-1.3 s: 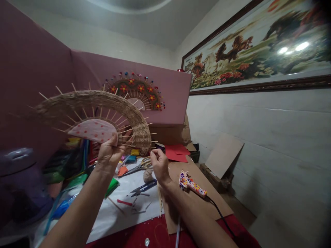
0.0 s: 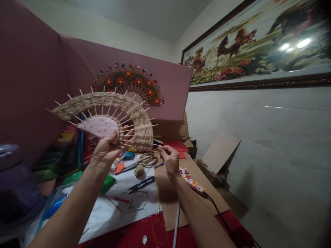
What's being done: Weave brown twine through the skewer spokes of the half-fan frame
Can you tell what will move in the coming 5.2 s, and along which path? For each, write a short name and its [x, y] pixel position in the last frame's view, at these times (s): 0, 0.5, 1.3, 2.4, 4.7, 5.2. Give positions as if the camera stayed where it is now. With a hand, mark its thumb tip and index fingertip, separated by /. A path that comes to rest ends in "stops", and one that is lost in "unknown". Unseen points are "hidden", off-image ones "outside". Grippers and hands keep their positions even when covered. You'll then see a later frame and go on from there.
half-fan frame of skewers woven with twine: [110, 114] [118, 120] [118, 125] [129, 133] hidden [134, 150]
left hand: [118, 131]/[121, 125] [124, 135]/[127, 128] [124, 139]/[125, 131] [123, 139]/[128, 134] unknown
right hand: [158, 148]/[157, 151] [156, 151]/[155, 151] [165, 148]/[164, 149] [163, 148]/[163, 149] [166, 146]/[166, 147] [168, 145]/[170, 147]

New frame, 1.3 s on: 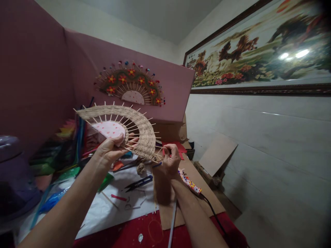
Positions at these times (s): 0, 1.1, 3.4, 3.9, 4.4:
half-fan frame of skewers woven with twine: [119, 123] [130, 131] hidden [134, 149] [136, 150]
right hand: [165, 148]/[164, 148] [163, 148]/[163, 149] [166, 146]/[166, 147] [168, 145]/[170, 148] [171, 145]/[171, 147]

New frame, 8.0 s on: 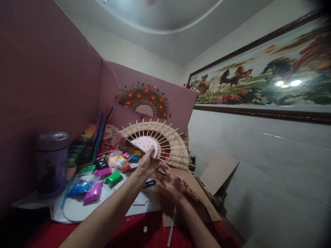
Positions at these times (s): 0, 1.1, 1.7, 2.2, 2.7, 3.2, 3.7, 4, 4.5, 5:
half-fan frame of skewers woven with twine: [154, 138] [162, 141] [157, 151] [157, 151] [158, 151] [164, 149] [168, 149] [170, 148] stops
ball of brown twine: hidden hidden hidden hidden hidden [121, 165] [120, 171] [120, 168] [122, 169] [129, 165]
left hand: [155, 147]/[158, 149] [148, 164]/[147, 160] [142, 146]/[142, 145] [141, 147]/[142, 145] [142, 147]/[142, 147] [141, 148]/[142, 148] [144, 148]/[144, 147] [142, 147]/[142, 148] [143, 149]/[144, 150] [142, 140]/[145, 146]
right hand: [163, 172]/[165, 165] [172, 153]/[172, 151] [170, 162]/[170, 160] [170, 161]/[171, 160] [170, 161]/[171, 160] [175, 160]/[175, 158] [177, 158]/[176, 157] [178, 158]/[177, 158] [179, 158]/[180, 158] [181, 158]/[180, 159]

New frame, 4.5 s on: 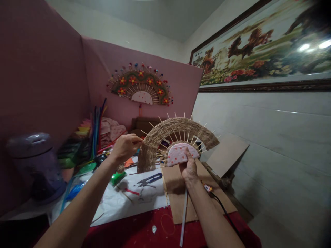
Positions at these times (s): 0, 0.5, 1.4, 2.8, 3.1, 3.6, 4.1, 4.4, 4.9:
half-fan frame of skewers woven with twine: [176, 138] [177, 138] [182, 137] [183, 138] [181, 138] [182, 137] [184, 136] [184, 136] [188, 135]
ball of brown twine: [120, 167] [127, 163] [122, 161] [129, 155] [136, 158] [141, 159] [144, 166] [147, 157] [151, 144]
left hand: [143, 143]/[144, 144] [139, 133]/[145, 139] [144, 142]/[143, 142] [142, 145]/[143, 143] [146, 150]/[147, 149] [147, 156]/[150, 153] [142, 159]/[150, 151] [153, 157]/[155, 155] [139, 131]/[136, 135]
right hand: [185, 148]/[186, 149] [188, 148]/[187, 149] [192, 147]/[190, 147] [195, 148]/[192, 148] [194, 149]/[190, 148] [196, 149]/[191, 148] [196, 149]/[191, 148] [197, 149]/[192, 148] [201, 149]/[195, 148]

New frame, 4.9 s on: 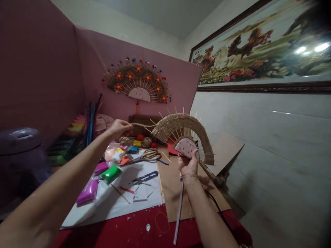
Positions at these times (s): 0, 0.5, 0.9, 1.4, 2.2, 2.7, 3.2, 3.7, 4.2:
half-fan frame of skewers woven with twine: [185, 134] [184, 133] [178, 135] [176, 135] [173, 137] [175, 136] stops
ball of brown twine: [147, 143] [147, 142] [135, 156] [134, 156] [134, 156] [134, 156] [134, 156] [134, 156] hidden
left hand: [135, 128]/[132, 132] [126, 140]/[123, 141] [137, 130]/[142, 127] [136, 138]/[140, 141] [129, 140]/[135, 144] [138, 148]/[139, 147] [138, 147]/[137, 148] [135, 150]/[137, 150] [133, 151]/[131, 152]
right hand: [198, 148]/[191, 147] [197, 147]/[191, 147] [191, 147]/[185, 146] [188, 148]/[182, 146] [186, 149]/[181, 147] [187, 148]/[182, 147] [189, 147]/[183, 146] stops

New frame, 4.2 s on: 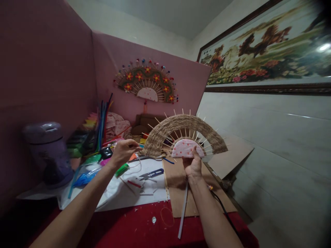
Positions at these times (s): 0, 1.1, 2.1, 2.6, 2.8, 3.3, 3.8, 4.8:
half-fan frame of skewers woven with twine: [183, 134] [172, 141] [166, 145] [164, 151] [164, 152] [165, 152] [165, 154] [163, 164]
right hand: [193, 146]/[192, 146] [185, 148]/[186, 148] [182, 148]/[181, 148] [179, 151]/[180, 150] [179, 151]/[180, 150] [179, 151]/[179, 150] [179, 152]/[179, 151] [176, 158]/[176, 157]

